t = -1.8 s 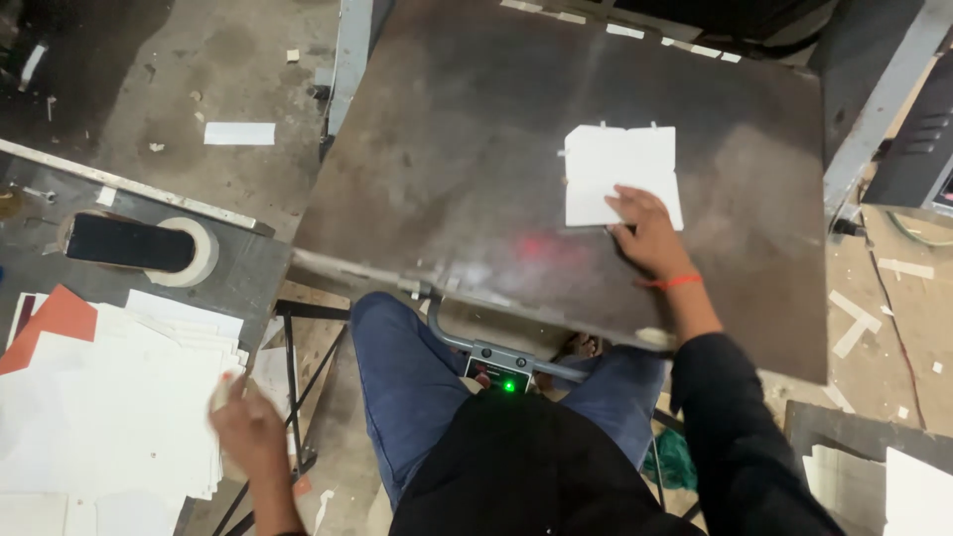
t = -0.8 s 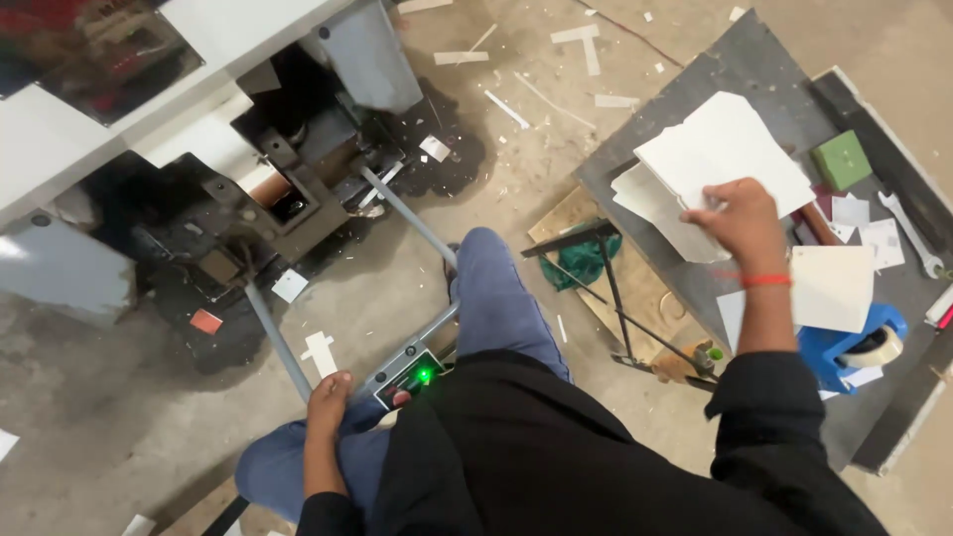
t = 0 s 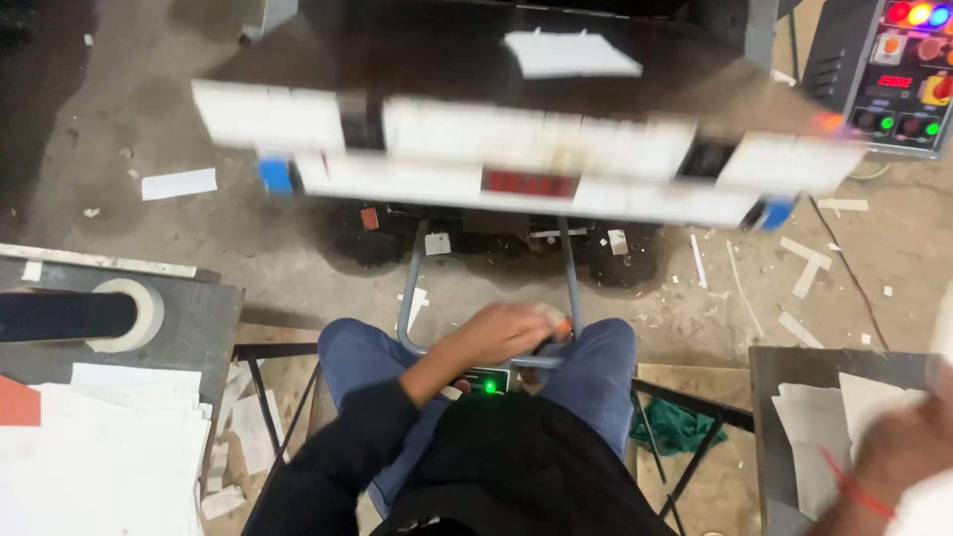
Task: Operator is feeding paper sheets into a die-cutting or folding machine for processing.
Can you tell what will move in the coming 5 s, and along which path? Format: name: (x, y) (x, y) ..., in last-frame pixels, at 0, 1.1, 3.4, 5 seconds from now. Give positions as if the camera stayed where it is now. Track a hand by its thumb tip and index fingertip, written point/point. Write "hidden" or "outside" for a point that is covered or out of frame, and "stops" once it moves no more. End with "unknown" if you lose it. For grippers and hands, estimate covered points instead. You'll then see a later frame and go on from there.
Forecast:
white paper sheet: (570, 55) (125, 454) (114, 492) hidden
white paper sheet: hidden (518, 177) (73, 519) (73, 519)
white paper sheet: hidden (884, 423) (884, 423) (530, 214)
left hand: (540, 334)/(552, 335) (178, 505)/(167, 476) (473, 362)/(482, 360) (193, 508)/(161, 513)

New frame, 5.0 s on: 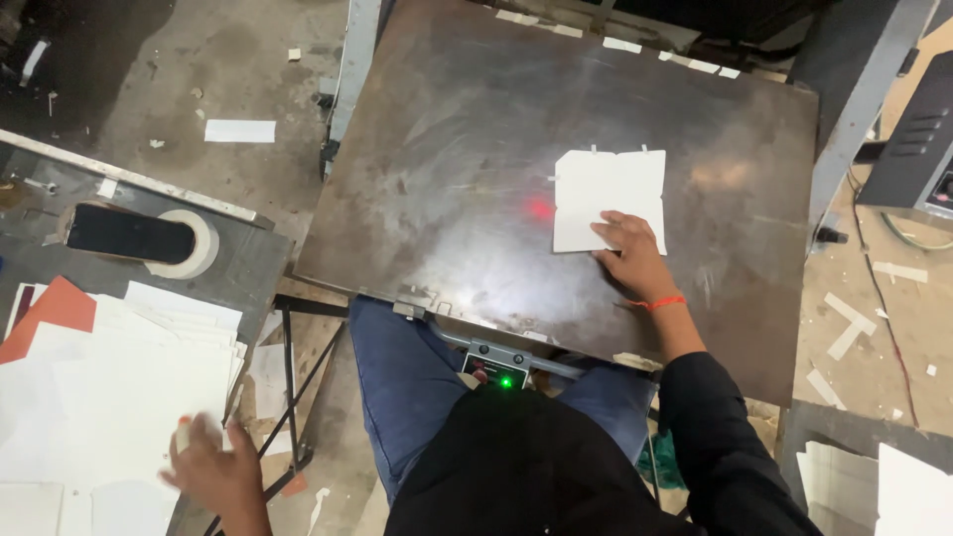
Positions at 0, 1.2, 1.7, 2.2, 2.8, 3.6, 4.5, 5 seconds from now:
white paper sheet: (609, 199) hidden hidden (651, 155) (509, 297) (180, 352) stops
white paper sheet: (917, 497) hidden hidden outside (617, 209) (609, 193) hidden hidden
left hand: (233, 424)/(205, 422) (536, 308)/(530, 303) outside (737, 373)/(742, 375) (459, 345)/(479, 313) (267, 373)/(253, 358) (471, 325)/(463, 329) (469, 334)/(469, 334)

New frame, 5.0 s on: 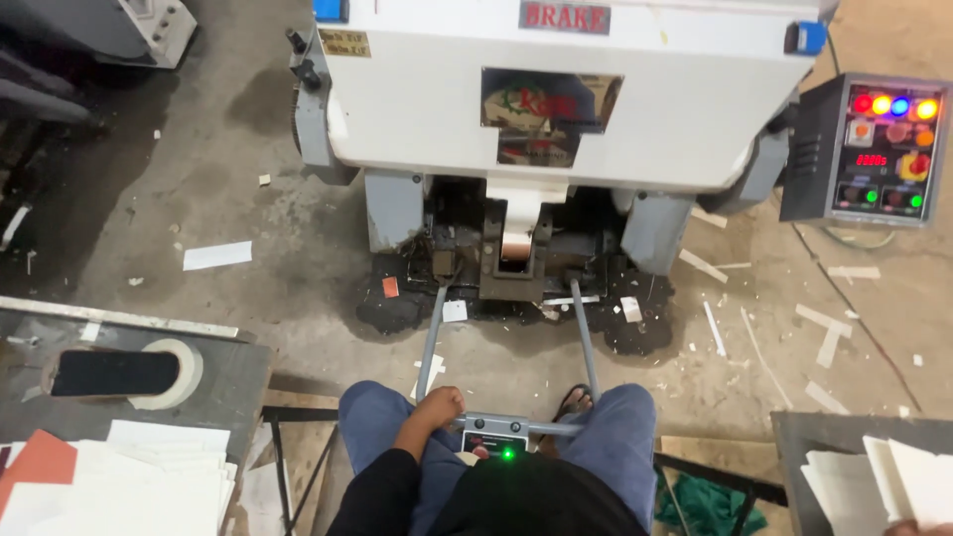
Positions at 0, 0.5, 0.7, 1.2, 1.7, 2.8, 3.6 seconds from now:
white paper sheet: hidden (572, 132) (562, 209) (450, 354) (123, 524) (163, 483) (163, 483)
white paper sheet: hidden hidden (786, 281) (553, 249) (547, 250) hidden hidden
left hand: (461, 408)/(461, 407) (554, 358)/(552, 351) (585, 284)/(586, 267) (420, 410)/(432, 382) outside (462, 396)/(455, 392) (462, 413)/(454, 406)

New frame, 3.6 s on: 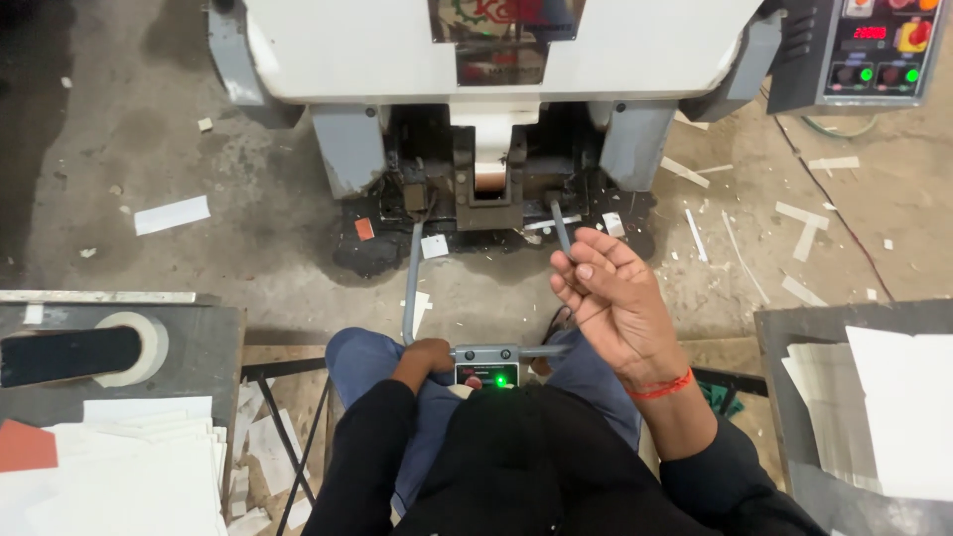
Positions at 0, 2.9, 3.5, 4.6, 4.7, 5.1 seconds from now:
left hand: (453, 363)/(444, 357) outside unknown
right hand: (586, 266)/(583, 235) (463, 196)/(458, 196) (587, 241)/(574, 232) (553, 298)/(478, 307) (547, 301)/(475, 309) (531, 332)/(471, 306)

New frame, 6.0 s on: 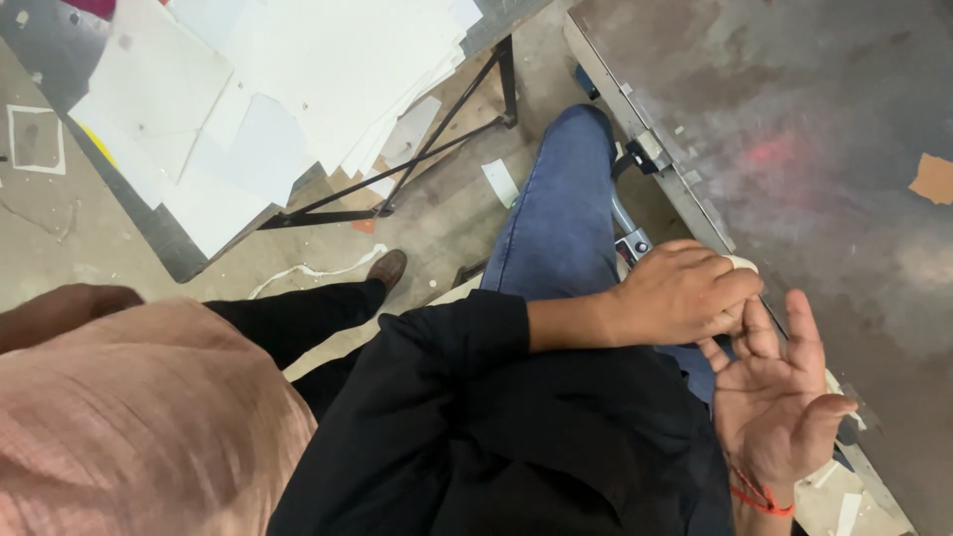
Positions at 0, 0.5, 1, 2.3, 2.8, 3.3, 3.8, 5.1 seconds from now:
left hand: (740, 312)/(747, 285) (734, 296)/(737, 279) (623, 162)/(628, 107) (468, 89)/(360, 55) (574, 160)/(613, 144) (640, 250)/(646, 162) (645, 248)/(648, 160) (633, 180)/(640, 110)
right hand: (859, 402)/(793, 290) (855, 400)/(790, 291) (883, 332)/(871, 324) (866, 337)/(856, 336) (870, 338)/(858, 339) (849, 327)/(840, 327) (838, 323)/(835, 322) (831, 320)/(824, 327)

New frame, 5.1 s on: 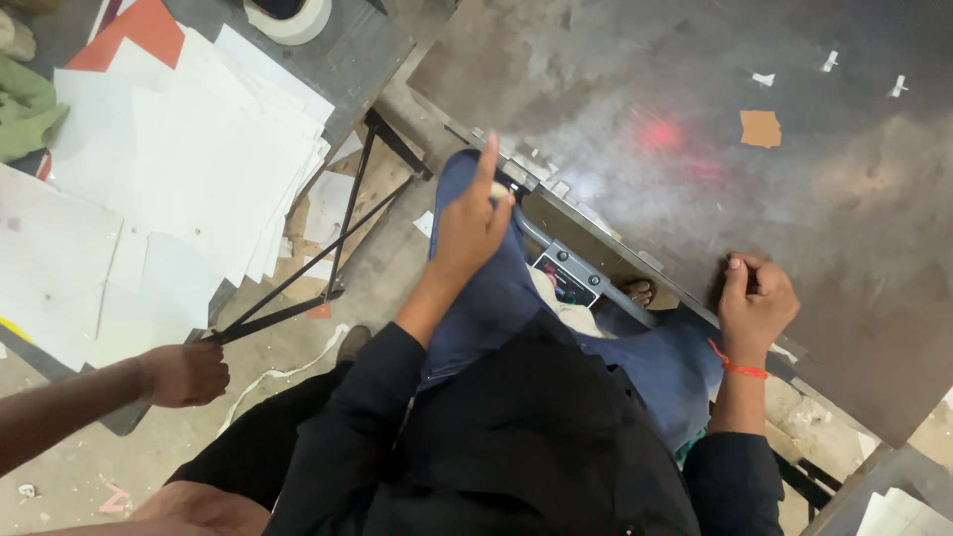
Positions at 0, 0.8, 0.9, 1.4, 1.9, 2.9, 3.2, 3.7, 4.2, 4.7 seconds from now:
left hand: (510, 197)/(488, 136) (487, 188)/(431, 155) (481, 189)/(435, 155) (518, 202)/(519, 157) (517, 199)/(519, 153) (474, 187)/(409, 148) (341, 180)/(350, 165) (501, 249)/(498, 255) (500, 238)/(499, 246) (499, 237)/(500, 247)

